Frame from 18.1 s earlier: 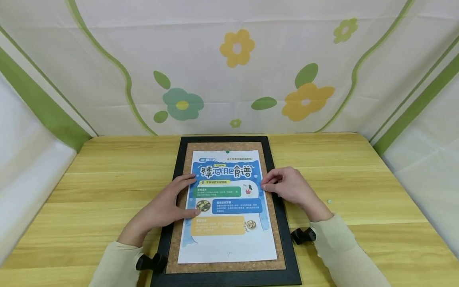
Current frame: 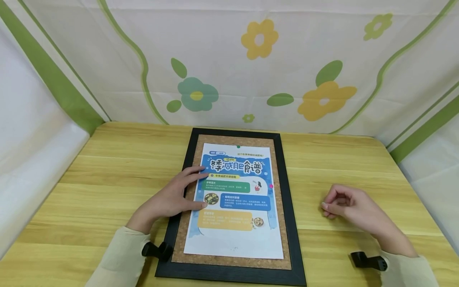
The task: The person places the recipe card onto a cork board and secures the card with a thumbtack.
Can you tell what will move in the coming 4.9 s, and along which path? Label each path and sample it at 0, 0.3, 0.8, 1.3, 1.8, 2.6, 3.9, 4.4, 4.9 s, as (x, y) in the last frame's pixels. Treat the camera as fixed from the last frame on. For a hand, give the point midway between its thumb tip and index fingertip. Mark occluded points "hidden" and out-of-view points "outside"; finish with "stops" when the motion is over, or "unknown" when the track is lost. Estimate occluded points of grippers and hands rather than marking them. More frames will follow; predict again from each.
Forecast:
light green thumbtack: (322, 204) (320, 204) (311, 201) (297, 202) (275, 205) (249, 207) (236, 231) (234, 226) (234, 224)
right hand: (325, 208) (323, 207) (314, 203) (299, 204) (278, 208) (250, 209) (236, 233) (234, 230) (233, 228)

